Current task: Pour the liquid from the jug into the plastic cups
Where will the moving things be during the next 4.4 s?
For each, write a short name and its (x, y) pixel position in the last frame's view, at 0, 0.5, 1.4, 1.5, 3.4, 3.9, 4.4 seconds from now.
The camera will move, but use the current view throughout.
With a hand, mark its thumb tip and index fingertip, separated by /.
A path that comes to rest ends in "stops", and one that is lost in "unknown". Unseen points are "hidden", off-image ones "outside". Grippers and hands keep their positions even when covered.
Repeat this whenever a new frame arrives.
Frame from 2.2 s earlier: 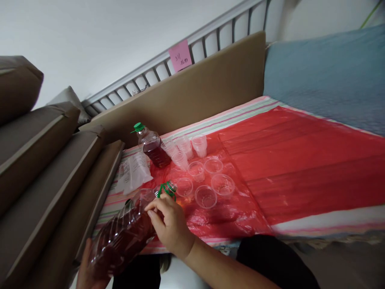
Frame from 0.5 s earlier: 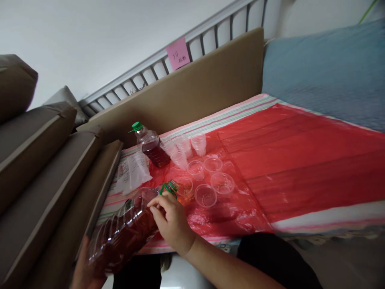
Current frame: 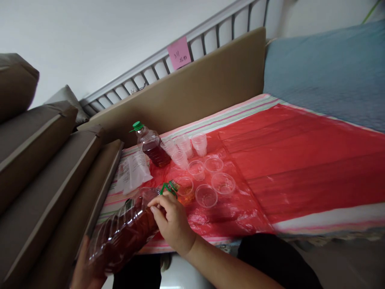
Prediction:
open clear jug with green handle: (125, 230) (125, 231) (125, 232) (125, 232) (130, 217) (112, 233) (120, 229)
left hand: (98, 240)/(105, 228) (99, 240)/(105, 228) (98, 241)/(104, 228) (98, 240)/(104, 228) (134, 216)/(142, 210) (115, 221)/(114, 205) (124, 212)/(116, 197)
right hand: (156, 207)/(149, 208) (155, 207)/(148, 208) (155, 206)/(148, 207) (155, 207)/(149, 208) (75, 186)/(70, 184) (81, 203)/(78, 199) (160, 196)/(155, 182)

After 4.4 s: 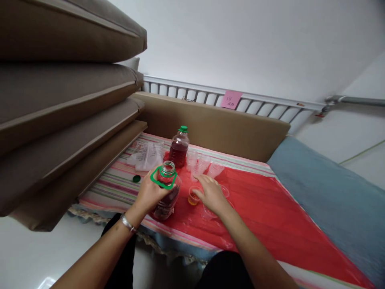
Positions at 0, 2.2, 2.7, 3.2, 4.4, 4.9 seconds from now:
open clear jug with green handle: (165, 193) hidden (174, 191) (167, 199) (187, 197) (170, 218)
clear plastic cup: (194, 197) (272, 181) stops
right hand: (193, 188)/(191, 176) (269, 177)/(284, 175) (243, 177)/(239, 173) (166, 200)/(161, 190) (234, 209)/(225, 220) (217, 229)/(210, 239)

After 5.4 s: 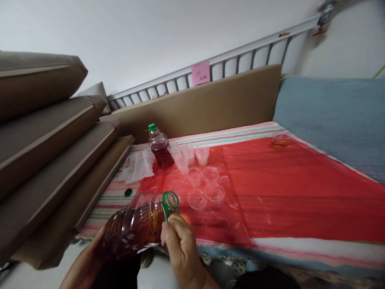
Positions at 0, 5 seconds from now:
open clear jug with green handle: (137, 228) (144, 219)
right hand: (167, 222)/(167, 246) (184, 205)/(180, 225)

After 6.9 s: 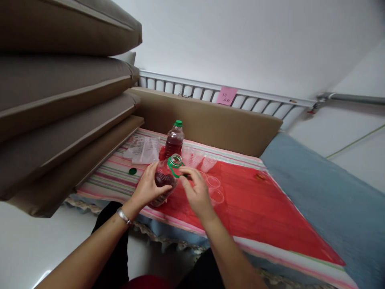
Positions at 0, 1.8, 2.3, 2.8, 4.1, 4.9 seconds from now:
open clear jug with green handle: (164, 181) hidden hidden (163, 179) (179, 190) (177, 193)
right hand: (183, 176)/(180, 172) (270, 185)/(284, 179) unknown

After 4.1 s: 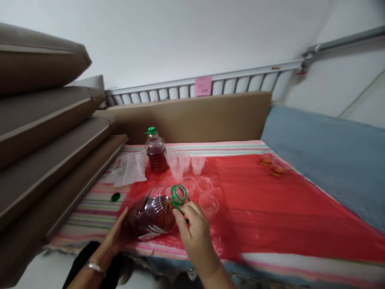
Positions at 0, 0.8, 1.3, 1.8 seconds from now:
open clear jug with green handle: (153, 213) (148, 220) (152, 220) (154, 219)
left hand: (133, 206)/(144, 206) (122, 211)/(125, 207) (121, 212)/(123, 207) (125, 210)/(126, 206)
right hand: (177, 211)/(177, 222) (193, 218)/(188, 234) (199, 212)/(193, 230) (201, 211)/(195, 228)

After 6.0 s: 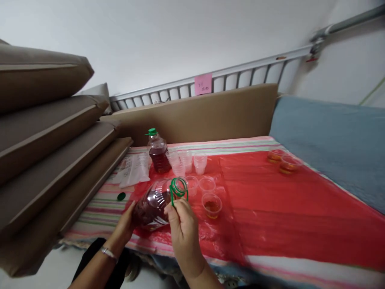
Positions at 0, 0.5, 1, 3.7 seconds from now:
open clear jug with green handle: (158, 204) (152, 208) (152, 214) (135, 201)
left hand: (139, 201)/(145, 200) (133, 200)/(135, 199) (150, 216)/(144, 191) (136, 206)/(118, 181)
right hand: (172, 206)/(167, 216) (164, 209)/(159, 219) (143, 226)/(138, 227) (257, 175)/(264, 168)

